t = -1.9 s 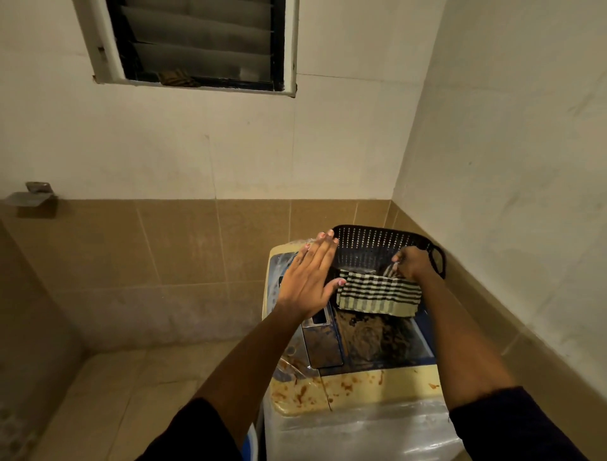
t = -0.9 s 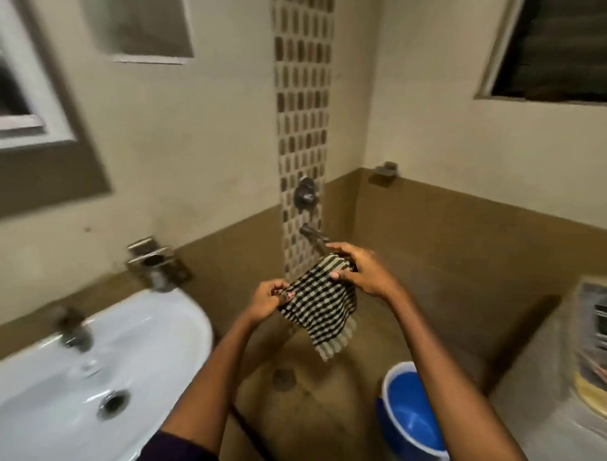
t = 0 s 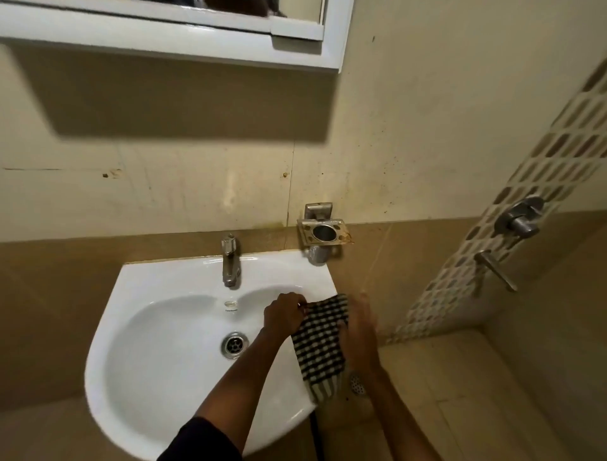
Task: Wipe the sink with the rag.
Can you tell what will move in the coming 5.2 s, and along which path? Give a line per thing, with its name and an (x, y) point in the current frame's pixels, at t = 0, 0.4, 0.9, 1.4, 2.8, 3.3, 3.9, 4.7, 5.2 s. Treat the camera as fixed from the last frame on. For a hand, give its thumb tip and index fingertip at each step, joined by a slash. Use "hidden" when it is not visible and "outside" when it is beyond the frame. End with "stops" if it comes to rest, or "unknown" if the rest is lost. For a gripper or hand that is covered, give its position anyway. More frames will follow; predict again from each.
black and cream checkered rag: (321, 344) (315, 301) (271, 275) (212, 295) (270, 409) (313, 344) (274, 327) (190, 387) (198, 391)
left hand: (305, 305)/(306, 303) (295, 296)/(294, 278) (215, 292)/(213, 269) (146, 302)/(140, 280) (148, 367)/(158, 357) (159, 371)/(167, 356) (168, 362)/(168, 357) (154, 360)/(139, 328) (154, 360)/(137, 328)
right hand: (340, 315)/(347, 299) (313, 300)/(332, 281) (243, 280)/(247, 267) (201, 299)/(198, 286) (226, 438)/(235, 412) (304, 374)/(288, 356) (257, 350)/(245, 332) (149, 387)/(159, 389) unknown

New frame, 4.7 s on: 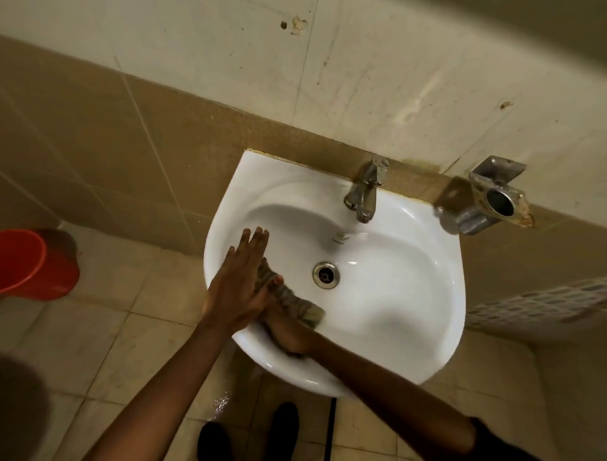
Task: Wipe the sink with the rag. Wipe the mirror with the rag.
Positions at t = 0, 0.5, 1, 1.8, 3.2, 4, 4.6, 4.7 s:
black and cream checkered rag: (287, 302) (295, 312) (304, 322) (432, 304) hidden hidden hidden hidden
left hand: (280, 273)/(264, 231) (280, 273)/(261, 230) (281, 275)/(261, 230) (281, 277)/(270, 249) unknown

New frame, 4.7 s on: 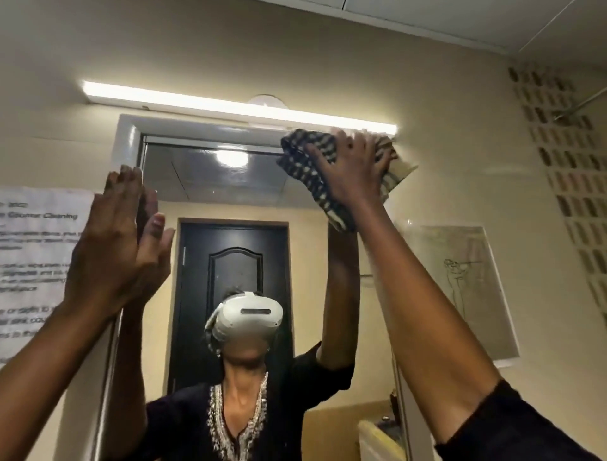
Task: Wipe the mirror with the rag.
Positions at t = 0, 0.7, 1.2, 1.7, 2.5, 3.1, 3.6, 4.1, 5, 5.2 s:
black and cream checkered rag: (337, 173) (385, 374) (249, 257) (225, 177) outside (181, 327) (282, 251) (293, 426) (346, 239) (370, 340)
left hand: (163, 220)/(137, 173) (163, 226)/(137, 176) (157, 222)/(135, 175) (153, 229)/(131, 173) (70, 263)/(97, 211) (74, 264)/(94, 231) (177, 289)/(156, 239) (200, 347)/(183, 282) (207, 355)/(201, 294) (205, 354)/(200, 295)
right hand: (311, 147)/(333, 132) (377, 372)/(389, 322) (212, 266)/(224, 214) (177, 176)/(194, 135) outside (137, 364)/(120, 320) (252, 263)/(243, 225) (263, 456)/(244, 398) (317, 244)/(328, 204) (345, 338)/(334, 300)

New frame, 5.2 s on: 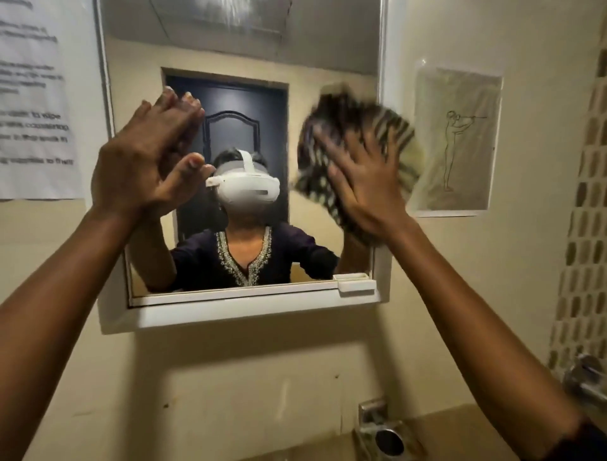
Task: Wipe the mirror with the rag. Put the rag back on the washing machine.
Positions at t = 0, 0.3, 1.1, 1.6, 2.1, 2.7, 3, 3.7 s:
black and cream checkered rag: (356, 162) (351, 267) (300, 276) (368, 114) (362, 325) (306, 395) outside outside
left hand: (202, 152)/(191, 97) (208, 153)/(191, 95) (204, 153)/(192, 101) (205, 155)/(191, 101) (206, 154)/(192, 99) (338, 434)/(313, 347) outside/(407, 460) outside
right hand: (333, 158)/(327, 122) (335, 289)/(319, 272) (280, 301)/(272, 272) (364, 91)/(404, 64) (373, 307)/(375, 292) (296, 391)/(342, 333) outside/(389, 401) unknown

